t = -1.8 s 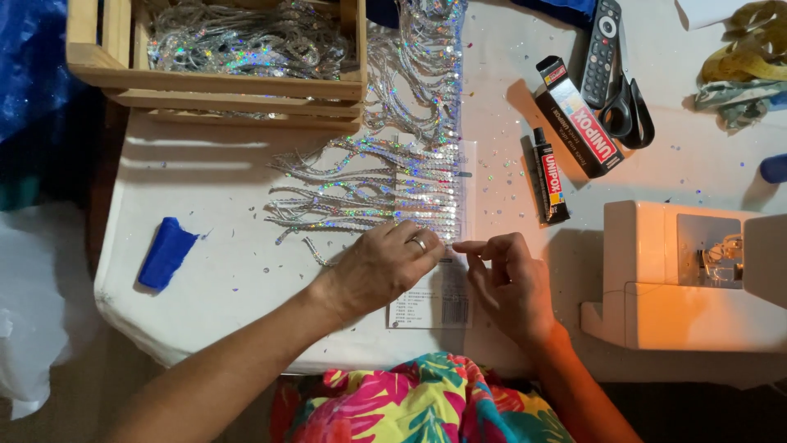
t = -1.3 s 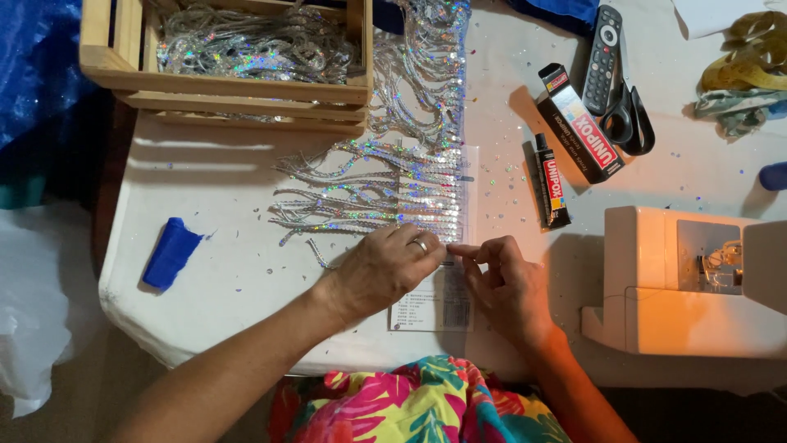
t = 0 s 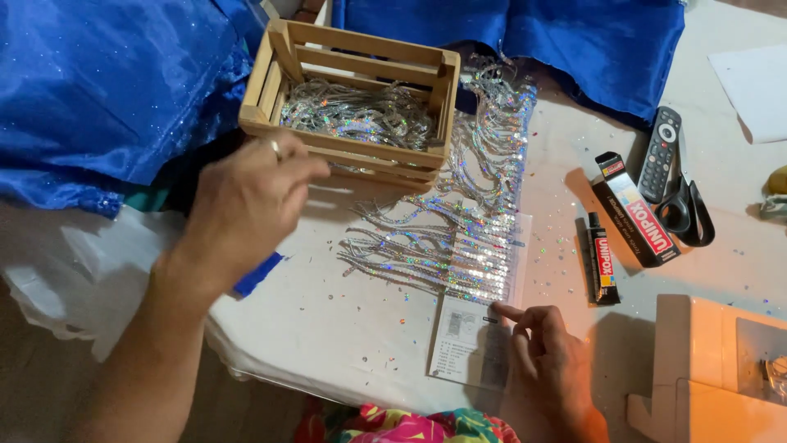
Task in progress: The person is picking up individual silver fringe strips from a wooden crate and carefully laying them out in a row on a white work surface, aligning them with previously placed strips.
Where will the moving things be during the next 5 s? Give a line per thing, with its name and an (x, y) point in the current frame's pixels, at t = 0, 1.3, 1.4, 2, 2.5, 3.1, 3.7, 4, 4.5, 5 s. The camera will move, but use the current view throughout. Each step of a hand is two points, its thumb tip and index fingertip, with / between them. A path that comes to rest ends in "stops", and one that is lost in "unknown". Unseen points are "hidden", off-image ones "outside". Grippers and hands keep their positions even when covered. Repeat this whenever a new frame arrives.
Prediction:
silver sequin fringe strip: hidden hidden hidden hidden hidden (361, 111) (320, 92) (388, 215) (448, 325) (473, 335)
left hand: (303, 181)/(326, 174) (365, 139)/(373, 145) (364, 137)/(377, 148) (371, 140)/(372, 148) (375, 142)/(377, 145) (353, 96)/(358, 96) (250, 68)/(267, 83) (443, 315)/(436, 323) (470, 331)/(476, 332) (473, 333)/(484, 333)
right hand: (522, 338)/(523, 341) (530, 342)/(531, 335) (532, 340)/(532, 334) (531, 339)/(533, 334) (531, 338)/(533, 333) (530, 337)/(534, 333) (534, 336)/(538, 330) (538, 325)/(546, 325) (551, 329)/(568, 323) (512, 355)/(495, 343)

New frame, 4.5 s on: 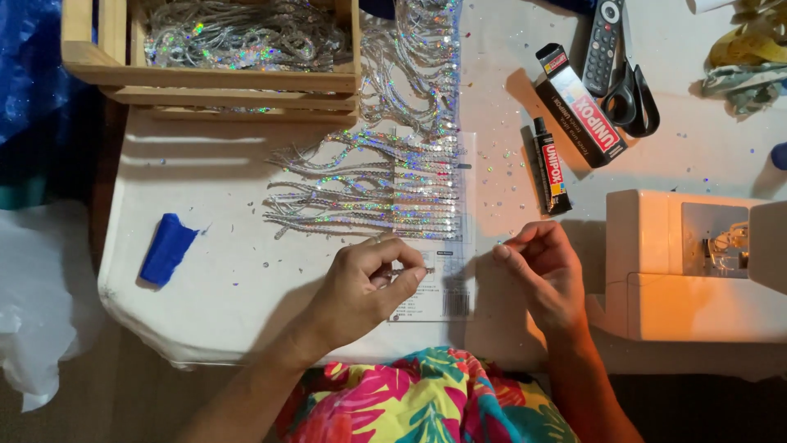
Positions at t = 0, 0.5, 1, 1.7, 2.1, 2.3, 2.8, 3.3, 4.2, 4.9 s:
silver sequin fringe strip: (393, 271) (423, 275) (423, 272) (420, 267) (421, 268) (401, 258) (362, 247) stops
left hand: (417, 273)/(425, 272) (420, 275)/(434, 272) (411, 268)/(425, 264) (413, 263)/(429, 263) (410, 264)/(423, 264) (385, 253)/(394, 251) (320, 247)/(318, 245) (418, 288)/(437, 261) (431, 289)/(445, 260) (442, 289)/(441, 260)
right hand: (505, 250)/(520, 242) (468, 285)/(451, 276) (462, 276)/(456, 285) (436, 296)/(429, 286) (449, 287)/(444, 286) (463, 260)/(464, 259) (458, 249)/(463, 245) (467, 244)/(462, 252) (474, 262)/(484, 263) (461, 248)/(472, 253)

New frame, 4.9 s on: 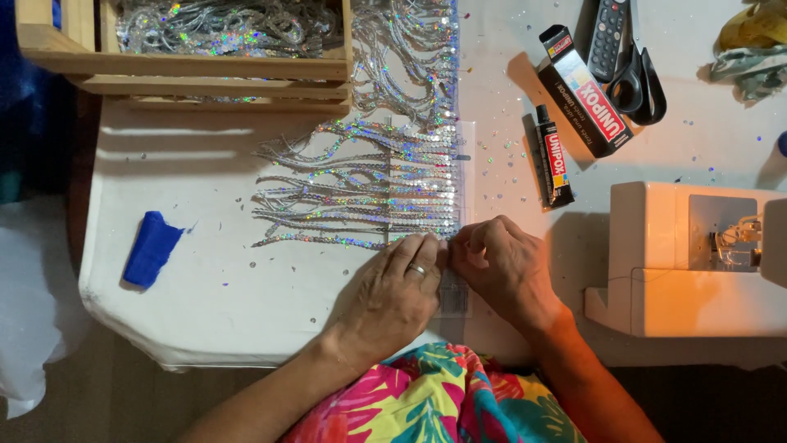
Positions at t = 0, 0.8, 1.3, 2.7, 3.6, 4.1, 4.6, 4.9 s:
silver sequin fringe strip: hidden hidden hidden hidden (253, 15) outside (312, 255) (322, 264)
left hand: (436, 288)/(435, 258) (432, 286)/(430, 257) (386, 287)/(386, 253) (228, 37)/(228, 40) outside outside (386, 278)/(425, 243) (408, 273)/(431, 234)
right hand: (456, 244)/(468, 250) (457, 255)/(470, 269) (478, 251)/(462, 249) (481, 253)/(480, 271) (478, 253)/(483, 267) (482, 259)/(480, 265) (484, 249)/(486, 257) (478, 253)/(473, 262)

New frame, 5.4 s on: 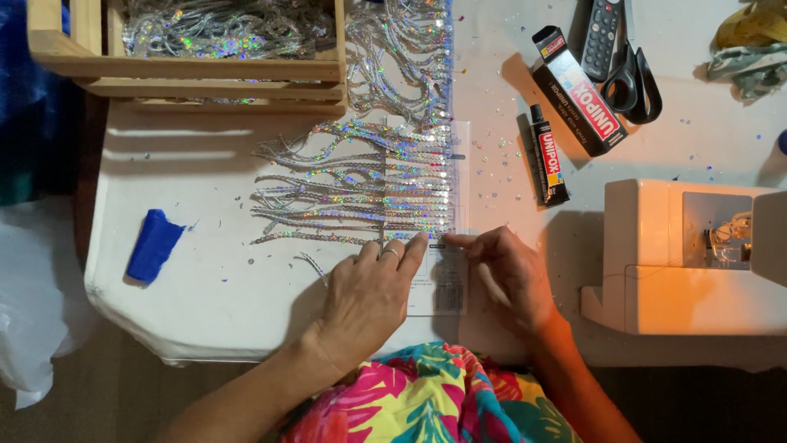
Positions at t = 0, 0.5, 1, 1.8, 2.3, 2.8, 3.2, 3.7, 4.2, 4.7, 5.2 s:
silver sequin fringe strip: (316, 267) (317, 267) (318, 266) (318, 265) (390, 283) (397, 284) (398, 285) (394, 279) (420, 238) stops
left hand: (402, 277)/(421, 238) (402, 277)/(423, 234) (405, 277)/(427, 239) (393, 284)/(426, 237) (380, 283)/(399, 243) (384, 285)/(403, 251) (387, 285)/(405, 251) (412, 279)/(429, 267) (410, 249)/(436, 244) (411, 250)/(442, 237) (408, 251)/(440, 238)
right hand: (481, 256)/(473, 259) (497, 250)/(510, 245) (472, 250)/(473, 250) (502, 267)/(521, 261) (447, 302)/(440, 284) (421, 295)/(420, 296) (425, 305)/(421, 282) (442, 282)/(444, 273) (458, 237)/(453, 243) (450, 244)/(447, 240) (463, 241)/(458, 241)

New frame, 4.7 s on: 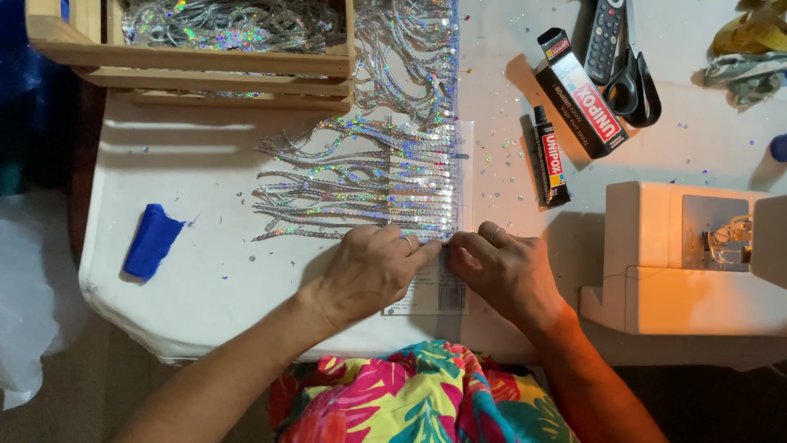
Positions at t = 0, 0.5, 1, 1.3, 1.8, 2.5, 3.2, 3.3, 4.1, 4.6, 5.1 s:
silver sequin fringe strip: (427, 240) (429, 239) (427, 241) (429, 241) (416, 244) (351, 238) stops
left hand: (415, 252)/(446, 240) (412, 253)/(444, 240) (411, 255)/(444, 242) (413, 253)/(448, 238) (405, 253)/(420, 229) (313, 211)/(320, 188) (416, 293)/(419, 279) (426, 298)/(426, 274) (438, 306)/(426, 282) (439, 308)/(424, 284) (435, 298)/(422, 278)
right hand: (453, 246)/(450, 242) (466, 243)/(461, 243) (513, 257)/(499, 242) (478, 258)/(469, 259) (474, 261)/(457, 257) (474, 263)/(457, 254) (471, 263)/(451, 247) (470, 262)/(451, 247) (476, 271)/(468, 270) (487, 268)/(473, 271) (515, 257)/(507, 255)

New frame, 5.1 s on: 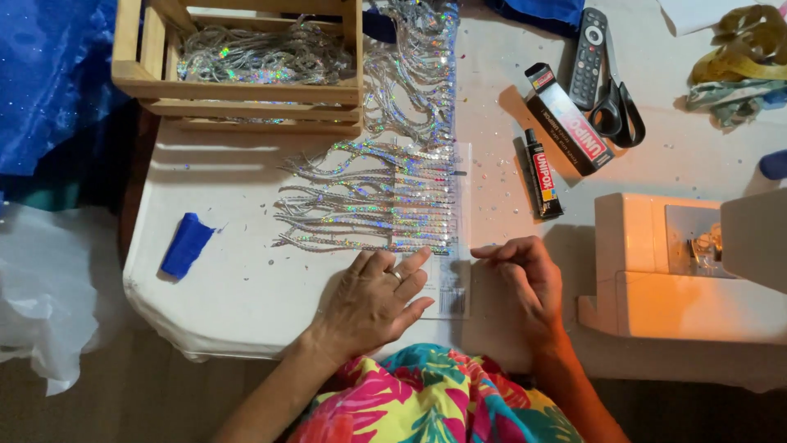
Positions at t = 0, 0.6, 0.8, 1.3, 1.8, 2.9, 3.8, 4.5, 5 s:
silver sequin fringe strip: hidden hidden hidden hidden (259, 38) (396, 296) (395, 279) (368, 257) (362, 258)
left hand: (432, 296)/(421, 279) (279, 102)/(279, 90) (260, 58)/(272, 61) (268, 83)/(274, 85) (245, 27)/(244, 33) (372, 302)/(363, 314) (382, 285)/(382, 292) (354, 261)/(350, 257) (324, 258)/(316, 261)
right hand: (508, 263)/(501, 260) (522, 259)/(530, 265) (559, 254)/(549, 294) (538, 243)/(530, 244) (529, 243)/(520, 248) (442, 304)/(430, 277) (451, 280)/(465, 269) (455, 263)/(473, 256) (451, 263)/(470, 257)

